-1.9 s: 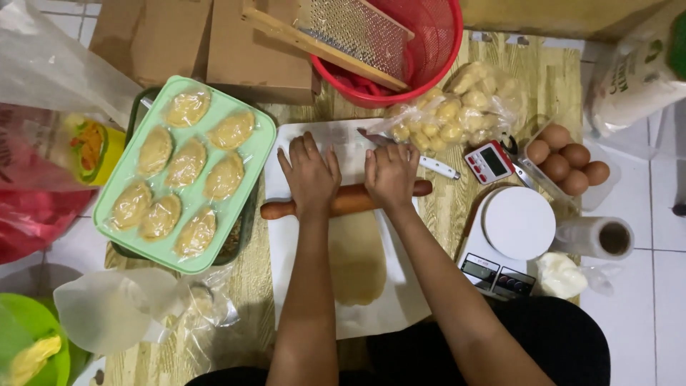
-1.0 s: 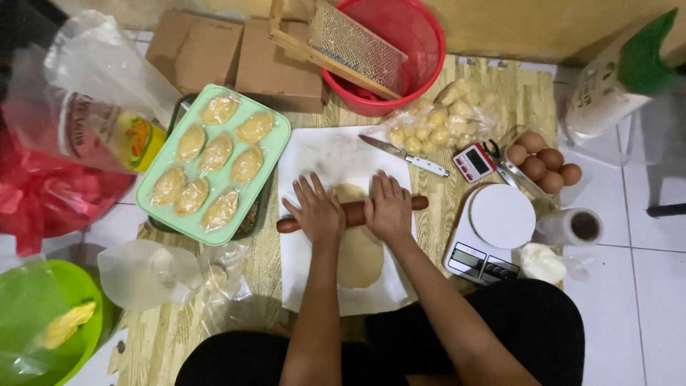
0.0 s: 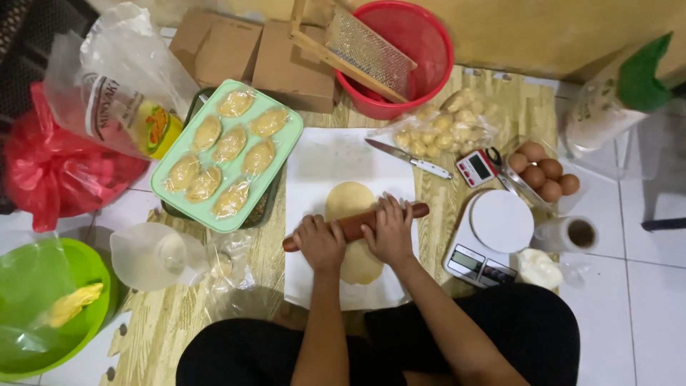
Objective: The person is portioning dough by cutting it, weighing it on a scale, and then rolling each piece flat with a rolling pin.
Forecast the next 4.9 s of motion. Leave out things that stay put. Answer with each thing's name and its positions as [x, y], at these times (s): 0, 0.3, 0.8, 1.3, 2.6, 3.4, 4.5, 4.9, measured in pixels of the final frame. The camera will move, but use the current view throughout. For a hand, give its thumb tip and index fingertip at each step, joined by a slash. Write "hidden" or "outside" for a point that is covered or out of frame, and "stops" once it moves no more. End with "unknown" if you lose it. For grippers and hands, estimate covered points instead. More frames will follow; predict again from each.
wooden rolling pin: [356, 227] [353, 215] [348, 197] [345, 188] [359, 236] [364, 196] [361, 208] [360, 235]
left hand: [336, 220]/[323, 221] [328, 200]/[317, 199] [314, 170]/[310, 173] [313, 154]/[307, 157] [347, 240]/[333, 224] [355, 163]/[338, 150] [347, 190]/[331, 175] [349, 238]/[328, 224]
right hand: [360, 228]/[377, 207] [358, 197]/[368, 188] [351, 170]/[362, 170] [346, 149]/[358, 160] [369, 247]/[388, 222] [377, 176]/[389, 167] [377, 202]/[388, 182] [370, 249]/[389, 225]

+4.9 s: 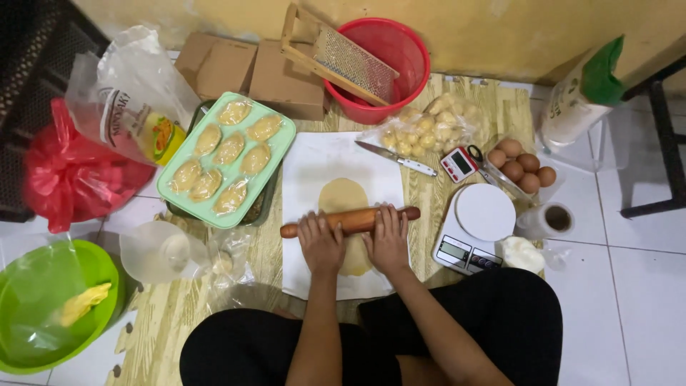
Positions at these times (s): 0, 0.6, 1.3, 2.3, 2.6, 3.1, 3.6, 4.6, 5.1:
wooden rolling pin: [350, 222] [349, 198] [345, 184] [352, 223] [354, 204] [353, 180] [352, 187] [350, 228] [345, 191]
left hand: [341, 224]/[322, 212] [330, 179]/[312, 177] [317, 145]/[301, 145] [337, 218]/[323, 210] [338, 187]/[327, 182] [338, 140]/[327, 136] [337, 153]/[323, 147] [330, 223]/[321, 225] [314, 166]/[312, 167]
right hand: [361, 235]/[377, 211] [356, 185]/[366, 170] [350, 158]/[362, 142] [363, 226]/[378, 212] [366, 191]/[377, 192] [368, 146]/[381, 150] [365, 166]/[378, 162] [358, 231]/[369, 210] [343, 166]/[355, 155]

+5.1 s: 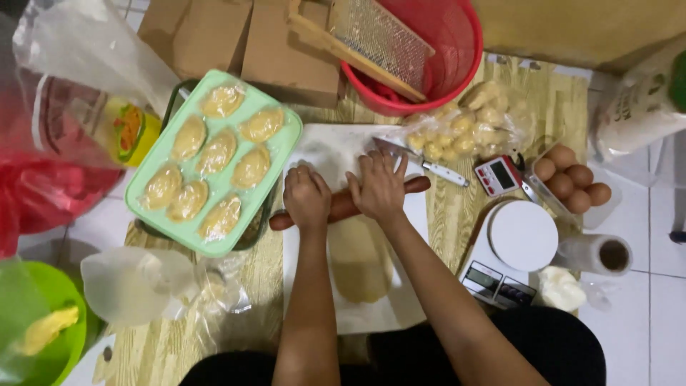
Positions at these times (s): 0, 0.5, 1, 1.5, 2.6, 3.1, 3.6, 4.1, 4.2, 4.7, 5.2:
wooden rolling pin: [349, 204] [347, 204] [352, 232] [354, 264] [355, 287] [357, 305] [356, 269] [354, 261] [355, 266] [360, 286] [361, 298]
left hand: [313, 173]/[310, 174] [314, 163]/[309, 160] [319, 212]/[304, 201] [316, 258]/[302, 238] [321, 259]/[300, 239] [325, 276]/[299, 259] [327, 233]/[304, 217] [324, 215]/[297, 204] [327, 224]/[301, 211] [336, 262]/[313, 243] [352, 291]/[319, 266]
right hand: [348, 174]/[362, 159] [345, 167]/[360, 152] [357, 234]/[366, 210] [365, 283]/[374, 263] [375, 263]/[383, 241] [379, 295]/[391, 271] [376, 223]/[381, 220] [372, 202]/[378, 200] [377, 209]/[384, 203] [389, 256]/[398, 238] [397, 278]/[405, 260]

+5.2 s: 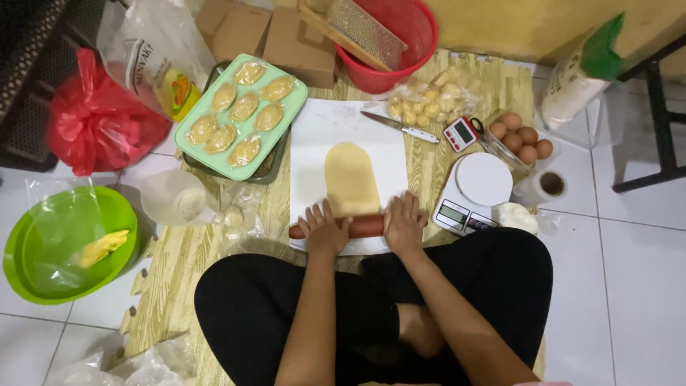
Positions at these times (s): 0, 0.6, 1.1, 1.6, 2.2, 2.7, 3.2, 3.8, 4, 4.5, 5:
wooden rolling pin: [358, 226] [357, 208] [356, 195] [355, 213] [355, 226] [363, 230] [400, 176] [398, 175] [397, 176] [397, 177] [406, 189]
left hand: [350, 217]/[324, 202] [325, 174]/[312, 168] [318, 148]/[307, 141] [319, 180]/[302, 168] [321, 199]/[299, 192] [296, 184]/[281, 188] [350, 162]/[342, 147] [361, 152]/[356, 137] [370, 144]/[353, 130] [356, 151]/[352, 142] [357, 229]/[354, 216]
right hand: [387, 206]/[395, 198] [377, 171]/[379, 170] [368, 145]/[374, 145] [363, 179]/[370, 170] [365, 211]/[372, 199] [372, 245]/[370, 217] [392, 198]/[412, 190] [391, 193]/[412, 187] [389, 193]/[411, 188] [391, 194]/[411, 187] [375, 221]/[372, 215]

